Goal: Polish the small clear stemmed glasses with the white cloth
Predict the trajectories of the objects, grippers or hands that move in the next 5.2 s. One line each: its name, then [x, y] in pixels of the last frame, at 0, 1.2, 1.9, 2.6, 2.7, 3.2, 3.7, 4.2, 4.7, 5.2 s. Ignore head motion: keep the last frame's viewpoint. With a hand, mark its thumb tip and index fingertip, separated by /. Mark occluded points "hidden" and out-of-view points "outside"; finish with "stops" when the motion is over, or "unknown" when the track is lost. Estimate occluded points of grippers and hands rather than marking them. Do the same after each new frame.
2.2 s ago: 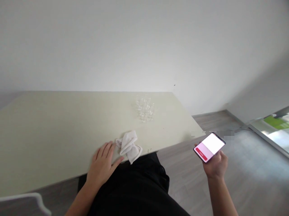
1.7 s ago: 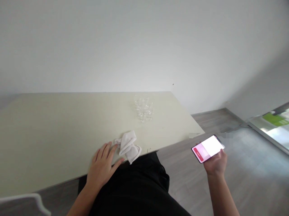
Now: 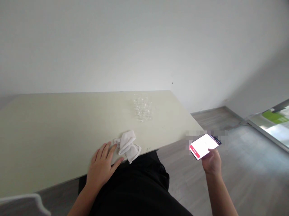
smartphone: [205, 146] [206, 146] [205, 147] [205, 147] [205, 147] [206, 148] [205, 153] [204, 151] stops
right hand: [207, 149]/[209, 145] [215, 148]/[210, 143] [213, 148]/[209, 143] [214, 148]/[210, 143] [214, 148]/[210, 143] [216, 148]/[210, 143] [215, 149]/[209, 146] [218, 149]/[208, 145] [214, 147]/[208, 142] [205, 148]/[205, 144]

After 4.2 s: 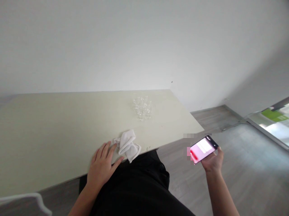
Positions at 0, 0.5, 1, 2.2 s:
right hand: [217, 147]/[208, 144] [214, 145]/[207, 141] [205, 146]/[205, 143] [212, 149]/[205, 140]

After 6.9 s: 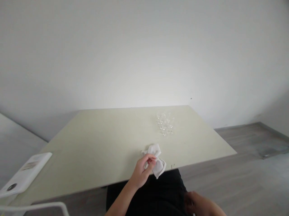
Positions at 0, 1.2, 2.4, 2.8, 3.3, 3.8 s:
white cloth: [155, 160] [155, 155] [155, 155] [155, 154] [154, 155] [157, 153]
bunch of small clear stemmed glasses: hidden [140, 114] [117, 120] stops
bunch of small clear stemmed glasses: hidden [168, 128] [168, 128] [159, 125] [113, 133] [114, 137]
left hand: [154, 162]/[156, 161] [138, 112]/[139, 112] [169, 122]/[175, 123] [158, 123]/[160, 124] [112, 129]/[114, 128] [123, 124]/[120, 123]
right hand: [189, 206]/[187, 207] [154, 154]/[153, 151] [155, 153]/[154, 150] [156, 151]/[157, 151] [158, 149]/[158, 151] [163, 142]/[164, 146]

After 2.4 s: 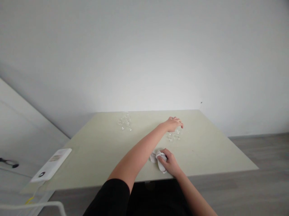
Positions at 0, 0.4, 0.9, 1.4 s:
bunch of small clear stemmed glasses: [174, 133] [164, 129] [121, 135] [121, 138]
left hand: [175, 127]/[181, 128] [163, 127]/[165, 128] [120, 131]/[122, 130] [130, 127]/[127, 126]
right hand: [159, 157]/[158, 154] [161, 155]/[161, 155] [162, 154]/[163, 155] [167, 147]/[169, 151]

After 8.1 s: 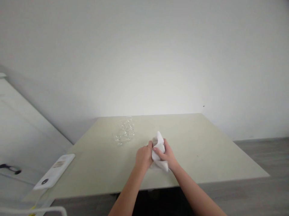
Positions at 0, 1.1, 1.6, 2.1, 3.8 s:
white cloth: [159, 151] [158, 156] [158, 157] [158, 160] [164, 162]
small clear stemmed glass: [154, 145] hidden hidden [155, 150] [158, 156]
left hand: [152, 150]/[151, 147] [155, 152]/[156, 150] [156, 153]/[158, 150] [157, 157]/[158, 153] [153, 155]/[157, 152]
right hand: [154, 149]/[156, 141] [156, 153]/[156, 146] [156, 154]/[156, 147] [156, 160]/[155, 153] [161, 160]/[160, 159]

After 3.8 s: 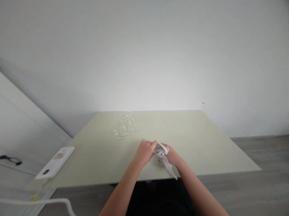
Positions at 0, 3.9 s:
small clear stemmed glass: [157, 151] [156, 141]
left hand: [152, 149]/[156, 147] [161, 144]/[156, 134]

